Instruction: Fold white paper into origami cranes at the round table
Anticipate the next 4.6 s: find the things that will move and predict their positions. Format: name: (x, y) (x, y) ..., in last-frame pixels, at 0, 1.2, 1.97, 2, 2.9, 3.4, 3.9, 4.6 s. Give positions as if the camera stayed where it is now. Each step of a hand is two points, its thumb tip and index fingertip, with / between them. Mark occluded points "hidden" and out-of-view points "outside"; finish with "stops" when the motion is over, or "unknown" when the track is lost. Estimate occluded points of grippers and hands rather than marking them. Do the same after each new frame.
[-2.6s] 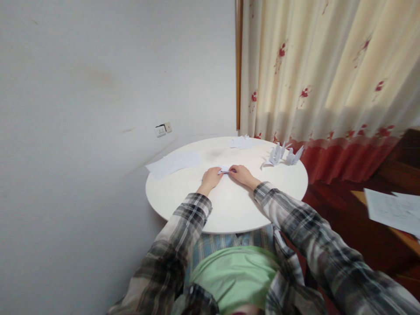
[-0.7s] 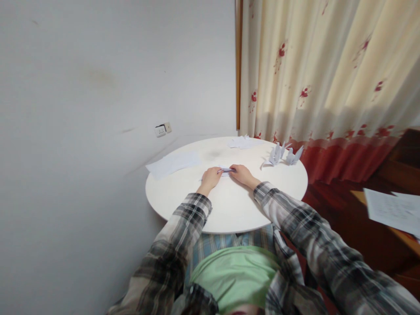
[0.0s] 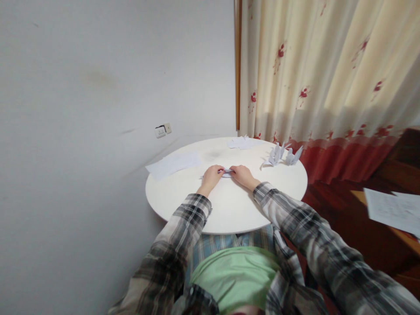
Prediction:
partly folded white paper: (226, 172) (220, 165) (216, 170) stops
right hand: (233, 172)/(231, 173) (232, 168)/(233, 171) (229, 169)/(228, 172) (229, 170)/(228, 172) (229, 170)/(223, 169) stops

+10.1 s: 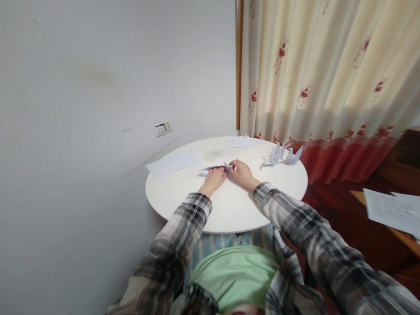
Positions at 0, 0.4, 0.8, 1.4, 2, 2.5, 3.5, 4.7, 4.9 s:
partly folded white paper: (217, 166) (217, 164) (223, 162) (224, 161) (225, 163) (227, 165) (224, 171) (234, 171) (231, 172)
left hand: (224, 174)/(225, 170) (225, 173)/(227, 170) (219, 164)/(220, 151) (219, 163)/(214, 152) (217, 166)/(216, 154) (217, 168)/(222, 156) (214, 169)/(223, 161) (229, 163)/(234, 164) (221, 157)/(231, 163)
right hand: (231, 169)/(229, 168) (232, 168)/(229, 168) (233, 168)/(231, 168) (234, 167)/(232, 167) (231, 168)/(230, 167) (233, 165)/(233, 163) (235, 167)/(227, 162) (242, 162)/(236, 160) (242, 163)/(235, 161)

